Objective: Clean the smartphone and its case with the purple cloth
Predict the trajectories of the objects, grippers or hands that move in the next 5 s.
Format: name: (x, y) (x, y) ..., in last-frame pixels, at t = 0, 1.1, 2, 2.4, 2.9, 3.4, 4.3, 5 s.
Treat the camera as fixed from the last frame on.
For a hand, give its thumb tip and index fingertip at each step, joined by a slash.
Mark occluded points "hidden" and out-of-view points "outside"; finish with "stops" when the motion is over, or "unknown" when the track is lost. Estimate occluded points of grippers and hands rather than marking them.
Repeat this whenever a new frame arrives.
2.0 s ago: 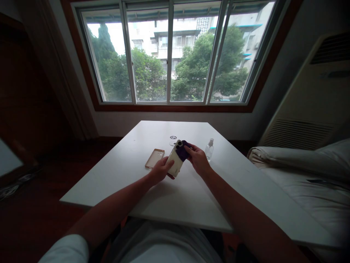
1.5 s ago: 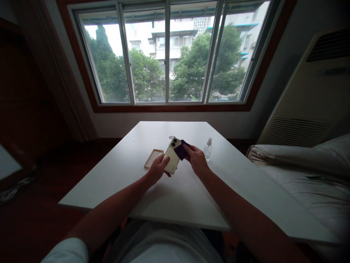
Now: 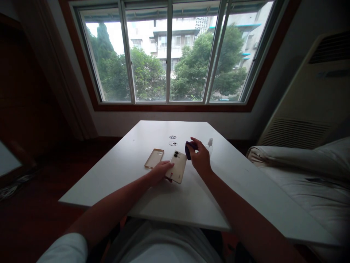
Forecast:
cream smartphone: (177, 167) (177, 170) (179, 174) (175, 169) (178, 164) (176, 160) (179, 167) (179, 167)
purple cloth: (190, 150) (197, 148) (196, 152) (182, 161) (179, 156) (178, 156) hidden (176, 160)
left hand: (175, 163)/(177, 167) (176, 167)/(175, 171) (177, 171)/(177, 175) (174, 163)/(175, 168) (175, 161)/(177, 165) (175, 161)/(176, 163) (176, 166)/(180, 169) (177, 165)/(178, 170)
right hand: (189, 145)/(191, 138) (201, 139)/(202, 139) (197, 143)/(198, 141) (176, 162)/(174, 162) (176, 154)/(182, 143) (175, 155)/(176, 153) unknown

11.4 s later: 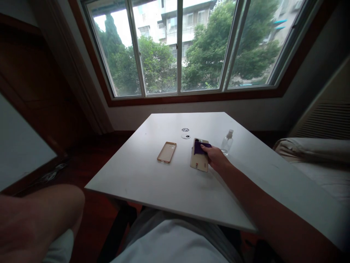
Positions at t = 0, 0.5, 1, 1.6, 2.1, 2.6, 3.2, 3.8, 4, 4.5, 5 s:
cream smartphone: (200, 155) (200, 154) (198, 154) (191, 155) (189, 155) (191, 156) (191, 153) (182, 152) (169, 149) (159, 150) (159, 152)
purple cloth: (200, 147) (201, 147) (200, 148) (192, 152) (189, 155) (191, 153) (191, 150) (182, 147) (170, 147) (161, 151) (162, 149)
right hand: (201, 146)/(201, 145) (201, 146)/(201, 145) (200, 146)/(199, 145) (191, 149)/(193, 146) (188, 152)/(190, 148) (190, 150)/(192, 147) (189, 146)/(191, 144) (180, 145)/(184, 141) (168, 143)/(172, 140) (158, 149)/(165, 141) (161, 146)/(164, 143)

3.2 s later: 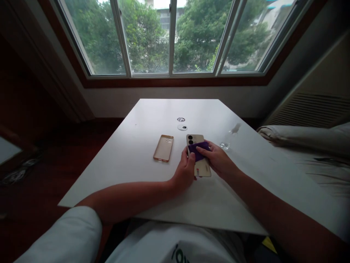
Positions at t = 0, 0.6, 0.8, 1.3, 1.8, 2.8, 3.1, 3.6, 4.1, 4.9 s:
cream smartphone: (199, 155) (188, 154) (172, 151) (158, 153) (159, 155) (159, 154) (159, 154) (164, 157) (170, 156) (165, 156)
purple cloth: (198, 150) (188, 147) (173, 147) (161, 152) (162, 150) (164, 154) (165, 151) (170, 158) (173, 161) (171, 164)
left hand: (194, 152)/(192, 146) (183, 150)/(188, 146) (162, 144)/(176, 148) (147, 148)/(162, 150) (149, 151)/(164, 154) (157, 160)/(161, 151) (156, 161)/(161, 153) (156, 148)/(170, 154) (162, 152)/(174, 153) (158, 152)/(173, 154)
right hand: (197, 147)/(197, 141) (186, 145)/(189, 139) (170, 143)/(174, 138) (157, 151)/(164, 138) (161, 148)/(164, 142) (161, 154)/(171, 139) (162, 149)/(167, 140) (167, 157)/(171, 141) (171, 162)/(179, 143) (168, 167)/(177, 142)

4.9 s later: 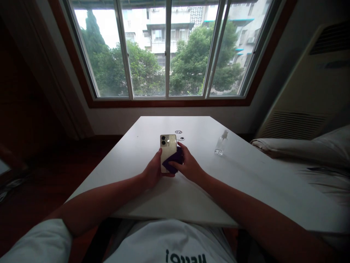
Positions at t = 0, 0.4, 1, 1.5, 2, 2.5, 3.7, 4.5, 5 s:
cream smartphone: (168, 153) (171, 156) (171, 161) (171, 160) (171, 161) (170, 163) (174, 162) (172, 161) (171, 160)
purple cloth: (173, 161) (178, 153) (177, 157) (168, 157) (170, 151) (168, 154) (169, 156) (171, 163) (175, 158)
left hand: (163, 148)/(175, 152) (170, 154)/(174, 155) (175, 162)/(175, 159) (172, 158)/(172, 157) (170, 154)/(173, 157) (163, 150)/(173, 154) (179, 165)/(178, 160) (166, 151)/(177, 155) (163, 149)/(175, 152)
right hand: (171, 163)/(178, 142) (181, 150)/(180, 138) (175, 157)/(175, 151) (176, 161)/(168, 152) (177, 158)/(170, 151) (175, 161)/(168, 153) (175, 162)/(171, 158) (173, 172)/(170, 167) (176, 163)/(174, 160)

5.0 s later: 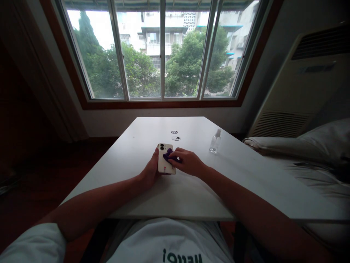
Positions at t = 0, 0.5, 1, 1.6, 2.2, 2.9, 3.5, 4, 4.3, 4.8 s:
purple cloth: (170, 156) (166, 165) (164, 165) (173, 151) (173, 150) (173, 150) (171, 152) (166, 160) (172, 152) (168, 155)
left hand: (158, 148)/(170, 151) (159, 148)/(172, 153) (159, 148)/(172, 153) (165, 152)/(172, 155) (163, 150)/(170, 153) stops
right hand: (171, 161)/(169, 158) (170, 171)/(167, 169) (167, 173)/(164, 170) (172, 156)/(171, 153) (173, 155)/(172, 152) (173, 156)/(171, 153) (172, 158)/(170, 155) (168, 168)/(163, 164) (173, 157)/(171, 154) (170, 162)/(166, 158)

